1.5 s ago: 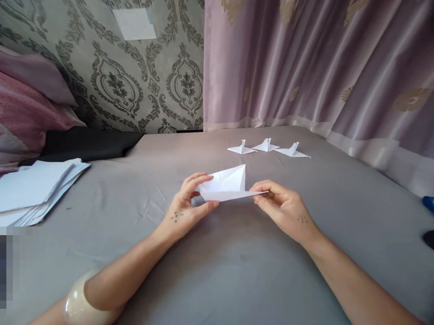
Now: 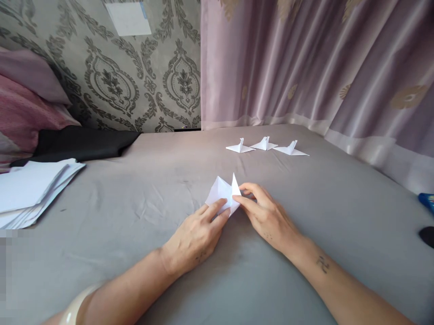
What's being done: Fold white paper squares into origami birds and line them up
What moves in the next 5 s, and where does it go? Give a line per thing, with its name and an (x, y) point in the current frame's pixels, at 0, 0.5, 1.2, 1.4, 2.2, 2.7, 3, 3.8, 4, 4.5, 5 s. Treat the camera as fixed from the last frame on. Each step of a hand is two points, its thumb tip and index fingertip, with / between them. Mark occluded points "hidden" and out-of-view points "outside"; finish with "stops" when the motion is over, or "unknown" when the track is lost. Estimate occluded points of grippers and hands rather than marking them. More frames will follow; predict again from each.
folded white paper square: (224, 195) (228, 190) (230, 205) (228, 204) (225, 202) (227, 200) (227, 199) (229, 196) (228, 198) (220, 194) (222, 194)
left hand: (218, 224)/(234, 212) (206, 195)/(206, 187) (205, 206)/(219, 207) (203, 208)/(216, 210) (208, 212)/(224, 200) (215, 208)/(221, 199) (215, 208)/(222, 196) (213, 199)/(215, 205) (214, 196)/(212, 205) (210, 192)/(208, 200) (211, 190)/(215, 194)
right hand: (251, 203)/(232, 198) (255, 196)/(243, 194) (262, 198)/(243, 189) (267, 196)/(247, 185) (249, 210)/(234, 206) (243, 211)/(234, 210) (242, 211)/(234, 211) (247, 204)/(244, 213) (246, 203)/(251, 217) (242, 199)/(240, 204) (237, 209)/(231, 207)

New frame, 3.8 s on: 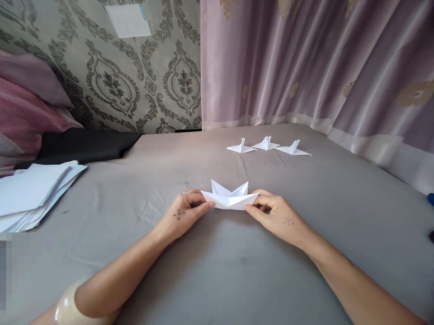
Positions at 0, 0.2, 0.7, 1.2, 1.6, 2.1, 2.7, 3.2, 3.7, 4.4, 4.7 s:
folded white paper square: (230, 198) (229, 200) (221, 196) (223, 195) (225, 187) (206, 138) (200, 102) (205, 103) (221, 78) (200, 82) (205, 118)
left hand: (214, 201)/(216, 206) (214, 198)/(213, 207) (211, 194)/(209, 202) (212, 192)/(215, 196) (215, 189)/(220, 188) (192, 142)/(212, 131) (145, 73)/(178, 80) (169, 80)/(188, 80) (201, 110)/(220, 70) (155, 87)/(172, 84) (188, 101)/(200, 98)
right hand: (248, 206)/(245, 215) (248, 205)/(253, 219) (243, 201)/(242, 206) (238, 211)/(233, 209) (231, 197)/(226, 198) (212, 159)/(205, 160) (268, 74)/(262, 84) (250, 92)/(253, 90) (251, 99)/(250, 67) (262, 88)/(258, 51) (239, 109)/(222, 88)

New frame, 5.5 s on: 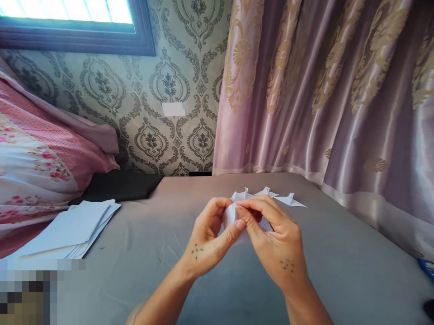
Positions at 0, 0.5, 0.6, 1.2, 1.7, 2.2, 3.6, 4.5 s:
folded white paper square: (234, 217) (217, 204) (215, 200) (225, 213) (233, 227) (232, 236) (207, 214) (225, 220)
left hand: (243, 221)/(236, 210) (197, 190)/(198, 190) (193, 188)/(195, 190) (203, 199)/(203, 193) (221, 208)/(219, 199) (231, 210)/(232, 198) (199, 187)/(203, 183) (218, 201)/(230, 195)
right hand: (242, 209)/(238, 208) (242, 211)/(238, 201) (244, 212)/(239, 200) (250, 207)/(245, 195) (241, 210)/(241, 213) (236, 217)/(224, 210) (218, 247)/(211, 210) (228, 213)/(226, 212)

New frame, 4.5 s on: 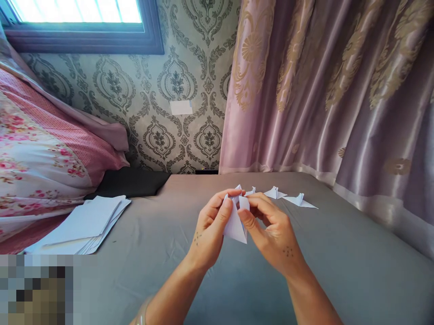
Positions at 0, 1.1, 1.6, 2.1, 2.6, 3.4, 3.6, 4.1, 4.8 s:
folded white paper square: (236, 219) (223, 209) (210, 210) (221, 212) (232, 215) (225, 221) (225, 222) (242, 217) (243, 228)
left hand: (229, 200)/(240, 194) (208, 198)/(223, 191) (187, 198)/(207, 191) (204, 196)/(226, 190) (225, 200)/(232, 195) (216, 202)/(225, 209) (219, 203)/(229, 209) (229, 206)/(238, 201) (239, 210)/(243, 210)
right hand: (239, 213)/(237, 211) (233, 219)/(231, 205) (223, 233)/(225, 212) (232, 221)/(227, 215) (241, 215)/(234, 204) (235, 231)/(226, 222) (234, 230)/(228, 225) (252, 216)/(252, 215) (250, 218)/(251, 219)

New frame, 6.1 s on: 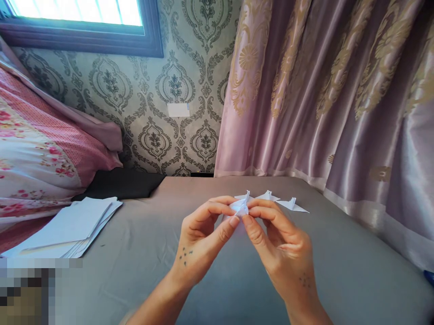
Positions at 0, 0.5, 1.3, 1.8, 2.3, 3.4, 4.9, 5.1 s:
folded white paper square: (240, 214) (254, 211) (253, 212) (247, 212) (241, 217) (229, 203) (234, 215) (234, 223)
left hand: (237, 220)/(238, 219) (250, 245)/(239, 216) (244, 234)/(249, 229) (239, 223)/(244, 222) (243, 221)/(239, 204) (230, 211)/(221, 190) (237, 218)/(241, 211) (238, 219)/(242, 213)
right hand: (246, 222)/(246, 219) (270, 208)/(268, 208) (270, 214)/(269, 210) (255, 216)/(258, 215) (251, 210)/(253, 204) (239, 214)/(234, 208) (244, 222)/(245, 215) (245, 223)/(243, 216)

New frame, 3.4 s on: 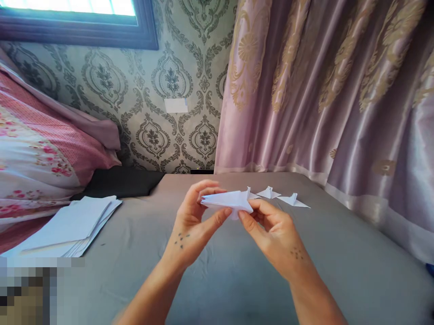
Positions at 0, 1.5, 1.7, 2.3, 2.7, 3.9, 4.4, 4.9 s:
folded white paper square: (230, 201) (235, 214) (235, 222) (236, 226) (230, 232) (239, 214) (237, 256) (242, 269)
left hand: (231, 209)/(221, 188) (238, 217)/(243, 210) (239, 218)/(243, 212) (240, 219)/(242, 222) (235, 213)/(235, 213) (242, 213)/(238, 208) (239, 246)/(236, 255) (242, 280)/(234, 275)
right hand: (240, 212)/(235, 206) (246, 221)/(246, 214) (246, 222)/(245, 215) (248, 225)/(247, 226) (238, 221)/(236, 215) (242, 212)/(241, 208) (239, 253)/(239, 249) (238, 261)/(237, 253)

